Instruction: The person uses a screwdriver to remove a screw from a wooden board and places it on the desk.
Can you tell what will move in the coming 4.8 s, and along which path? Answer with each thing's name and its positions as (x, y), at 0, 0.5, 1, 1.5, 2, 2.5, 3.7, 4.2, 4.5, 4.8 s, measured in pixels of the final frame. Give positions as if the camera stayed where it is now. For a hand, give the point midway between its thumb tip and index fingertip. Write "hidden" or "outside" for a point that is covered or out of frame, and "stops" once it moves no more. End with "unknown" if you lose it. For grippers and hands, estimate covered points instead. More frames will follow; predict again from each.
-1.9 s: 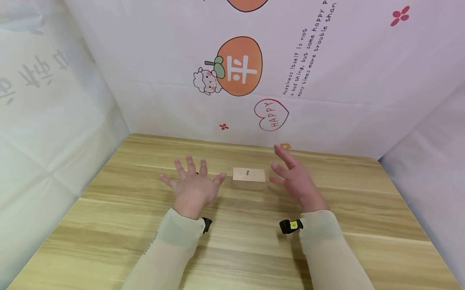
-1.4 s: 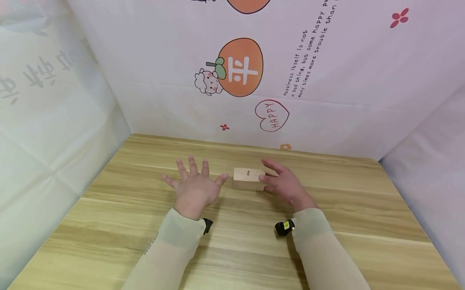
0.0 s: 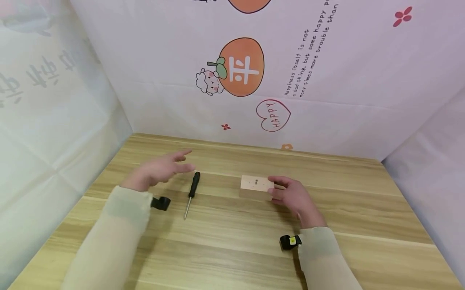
black-handled screwdriver: (193, 192) (193, 192) (198, 192) (197, 196) (203, 191) (220, 182) (254, 158) (257, 161) stops
left hand: (199, 159) (196, 171) (204, 175) (207, 183) (209, 174) (221, 164) (254, 140) (257, 143) (259, 145) (261, 146)

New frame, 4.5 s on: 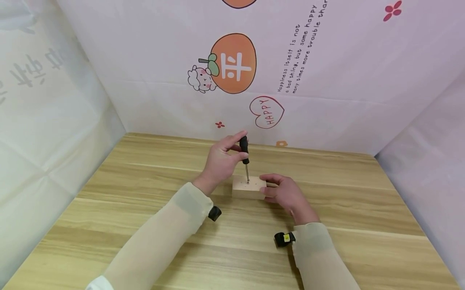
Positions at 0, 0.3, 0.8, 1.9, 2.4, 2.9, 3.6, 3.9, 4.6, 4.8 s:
black-handled screwdriver: (246, 157) (247, 158) (249, 160) (252, 163) stops
left hand: (253, 142) (254, 144) (258, 148) (263, 150) (262, 150) (264, 151) (265, 156) stops

